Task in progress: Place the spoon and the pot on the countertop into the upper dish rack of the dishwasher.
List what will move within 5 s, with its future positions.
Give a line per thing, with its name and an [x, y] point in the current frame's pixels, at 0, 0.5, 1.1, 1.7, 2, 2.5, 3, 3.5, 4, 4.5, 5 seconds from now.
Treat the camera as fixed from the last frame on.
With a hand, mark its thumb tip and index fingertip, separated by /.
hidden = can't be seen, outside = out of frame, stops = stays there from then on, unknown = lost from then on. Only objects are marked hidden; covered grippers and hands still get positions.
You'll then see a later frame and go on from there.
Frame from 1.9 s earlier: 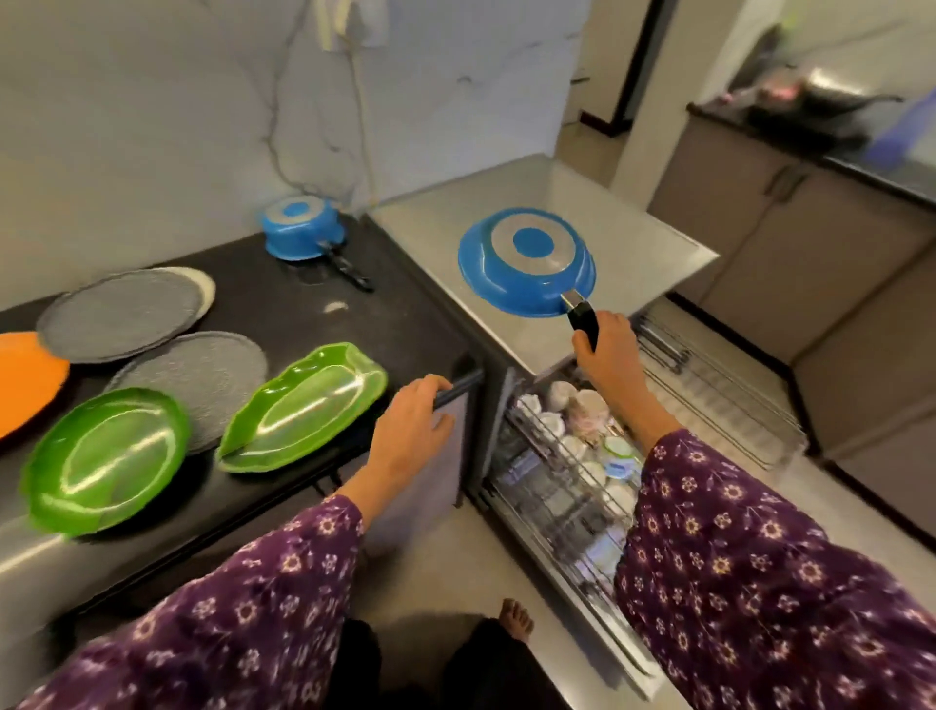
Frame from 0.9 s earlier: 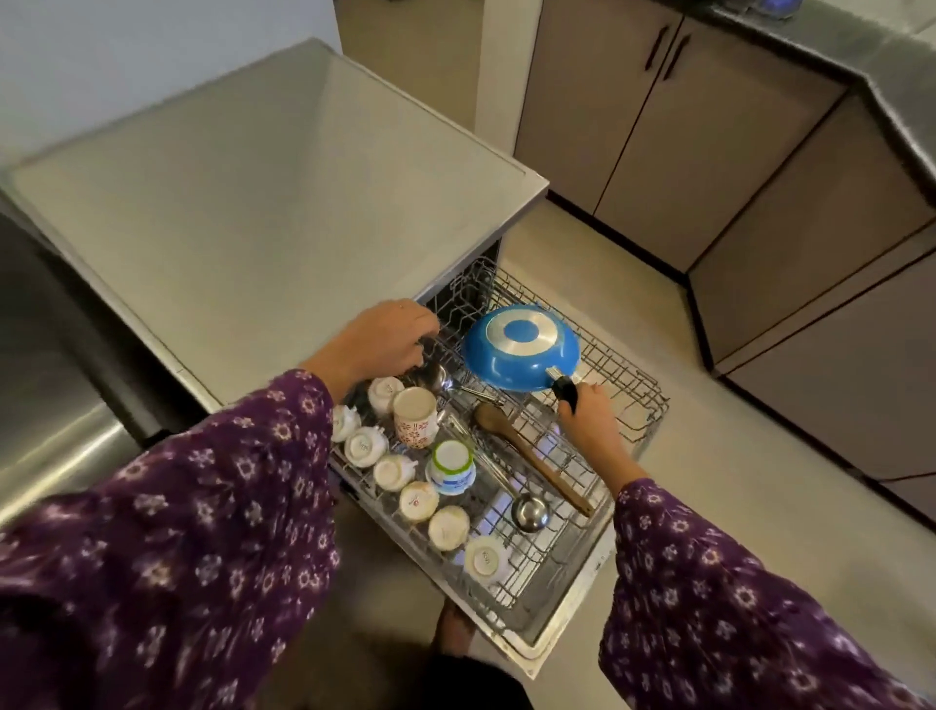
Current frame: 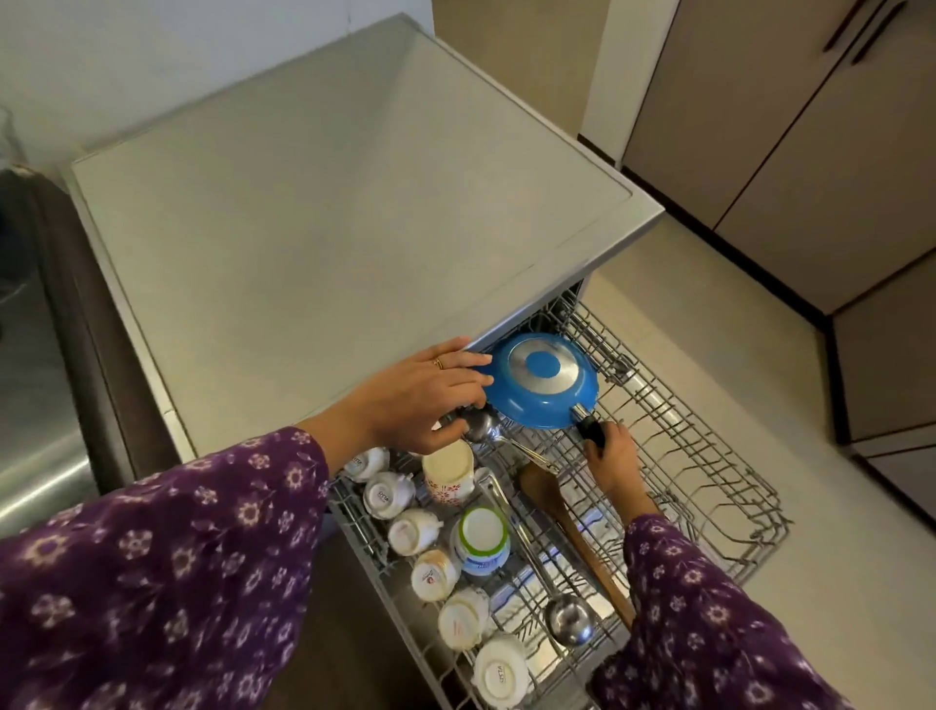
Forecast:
small blue saucepan: outside outside outside outside outside outside outside outside [326, 415] [624, 525] [629, 466]
left hand: [464, 416]/[477, 403] [461, 415]/[473, 403] [405, 428]/[413, 421] outside outside [13, 382]/[16, 354] [20, 381]/[34, 355] [5, 403]/[4, 381] [170, 596]/[180, 530] [413, 533]/[413, 472] [471, 464]/[479, 423]
right hand: [589, 444]/[594, 432] [587, 450]/[592, 439] [489, 489]/[492, 468] outside outside outside outside [27, 268]/[47, 256] [393, 555]/[411, 570] [623, 606]/[646, 603] [629, 537]/[642, 527]

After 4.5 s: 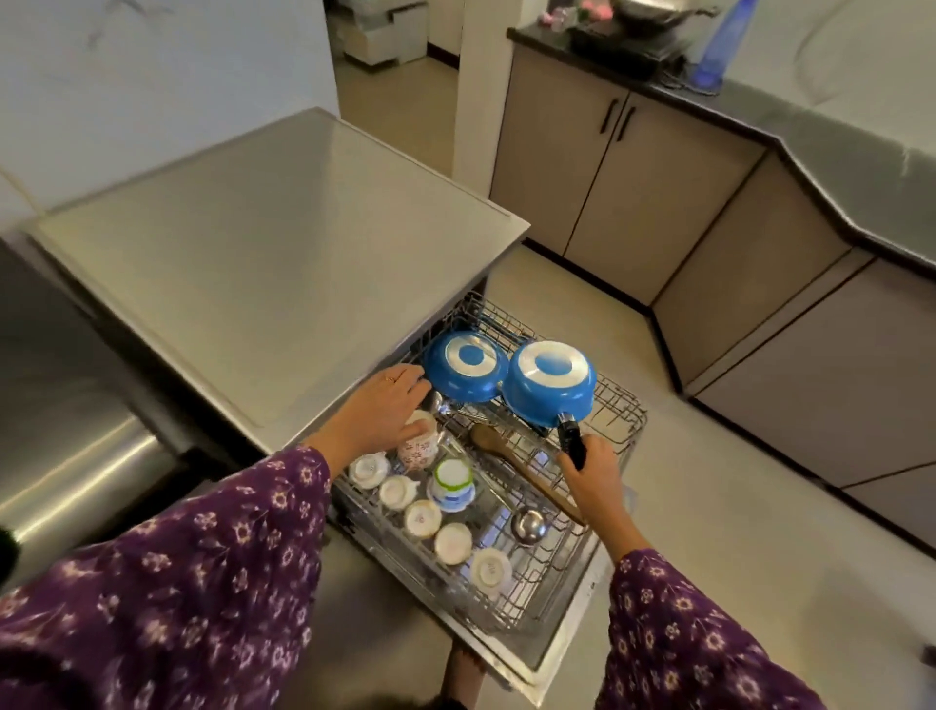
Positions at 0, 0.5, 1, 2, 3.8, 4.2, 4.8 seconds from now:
upper wire dish rack: [490, 457] [490, 457] [490, 457] [485, 454] [423, 389] [417, 394] [405, 402]
left hand: [425, 428]/[413, 396] [446, 394]/[445, 370] [448, 382]/[447, 367] [447, 382]/[440, 372] [429, 326]/[444, 318] stops
right hand: [561, 452]/[573, 448] [555, 439]/[562, 431] [563, 443]/[568, 434] [582, 496]/[619, 471] [457, 389]/[455, 371] unknown

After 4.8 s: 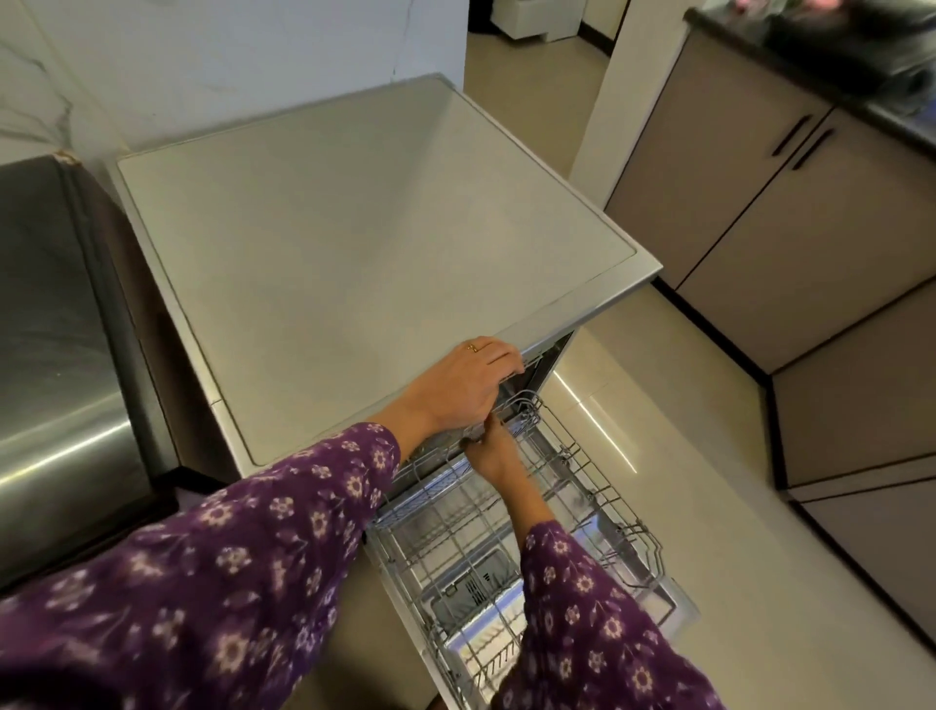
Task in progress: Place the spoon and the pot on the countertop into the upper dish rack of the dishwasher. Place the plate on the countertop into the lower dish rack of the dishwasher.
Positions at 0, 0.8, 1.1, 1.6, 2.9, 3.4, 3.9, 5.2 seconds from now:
upper wire dish rack: [446, 451] hidden hidden hidden [465, 409] stops
long green leaf-shaped plate: hidden outside outside outside [445, 563] [397, 515] [389, 520] [400, 542]
left hand: [495, 380]/[518, 369] outside outside outside [378, 466]/[385, 444] [384, 444]/[394, 423] stops
right hand: [464, 437]/[475, 416] outside outside outside [461, 559]/[462, 536] [411, 532]/[411, 521] [384, 580]/[386, 561] [389, 549]/[389, 542]

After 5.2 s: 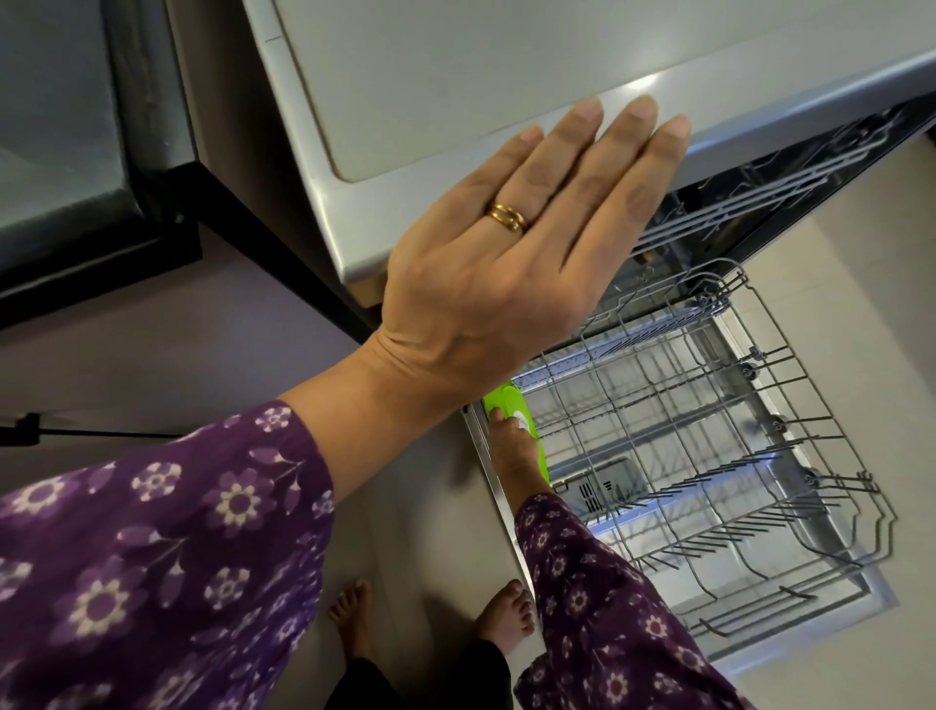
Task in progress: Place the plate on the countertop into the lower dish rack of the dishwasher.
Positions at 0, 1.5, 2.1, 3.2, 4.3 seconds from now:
long green leaf-shaped plate: [515, 420] hidden hidden [510, 445] [510, 445]
round green plate: hidden hidden outside outside [564, 383]
left hand: [633, 178]/[676, 125] outside outside [469, 302]/[442, 264] [664, 255]/[712, 228]
right hand: [503, 426]/[503, 418] outside outside outside [574, 421]/[581, 400]

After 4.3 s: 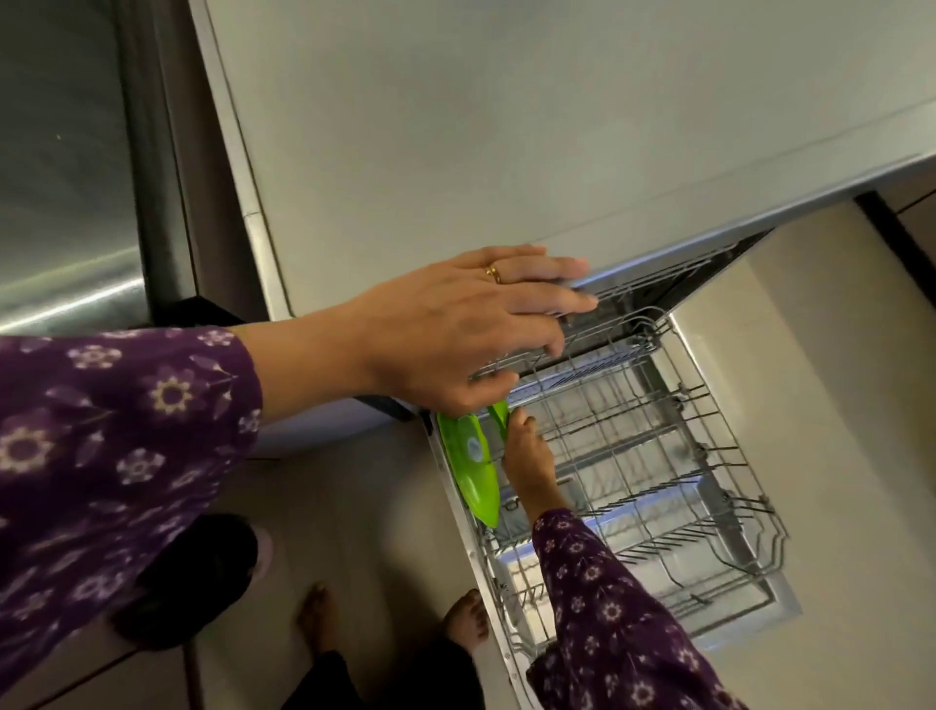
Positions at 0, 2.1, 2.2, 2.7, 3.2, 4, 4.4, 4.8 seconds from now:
round green plate: [499, 420] [482, 442] [480, 444] stops
left hand: [514, 363]/[549, 343] [510, 348]/[546, 328] [506, 344]/[537, 342] [206, 405]/[244, 372] outside outside outside outside
right hand: [511, 451]/[518, 433] [477, 506]/[494, 479] [461, 507]/[479, 478] [278, 572]/[293, 537] outside outside outside unknown

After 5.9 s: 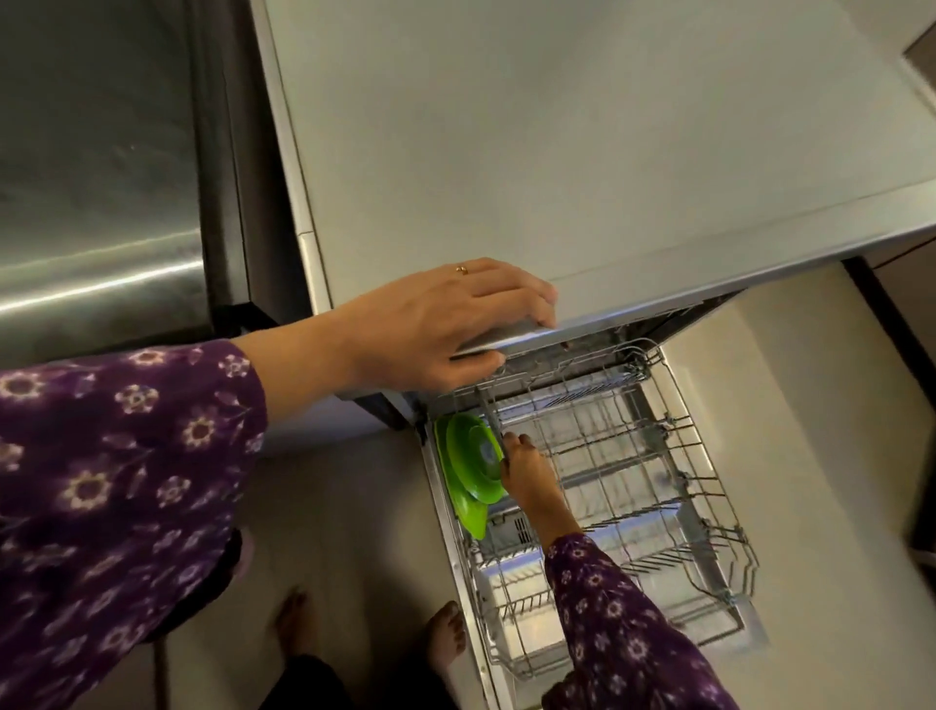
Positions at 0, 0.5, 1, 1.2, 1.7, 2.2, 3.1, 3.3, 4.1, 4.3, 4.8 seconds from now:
gray speckled plate: [494, 429] [500, 428] [494, 432] [488, 435] [491, 439] [490, 440] [422, 469] [422, 469] hidden hidden hidden
left hand: [509, 349]/[550, 314] [508, 346]/[546, 310] [506, 348]/[547, 310] [508, 349]/[549, 310] [506, 347]/[547, 310] [506, 349]/[548, 311] outside outside outside outside outside
right hand: [507, 457]/[509, 446] [509, 459]/[509, 449] [491, 457]/[491, 446] [488, 471]/[483, 452] [495, 469]/[492, 457] [479, 470]/[493, 451] [102, 516]/[125, 496] outside outside outside outside

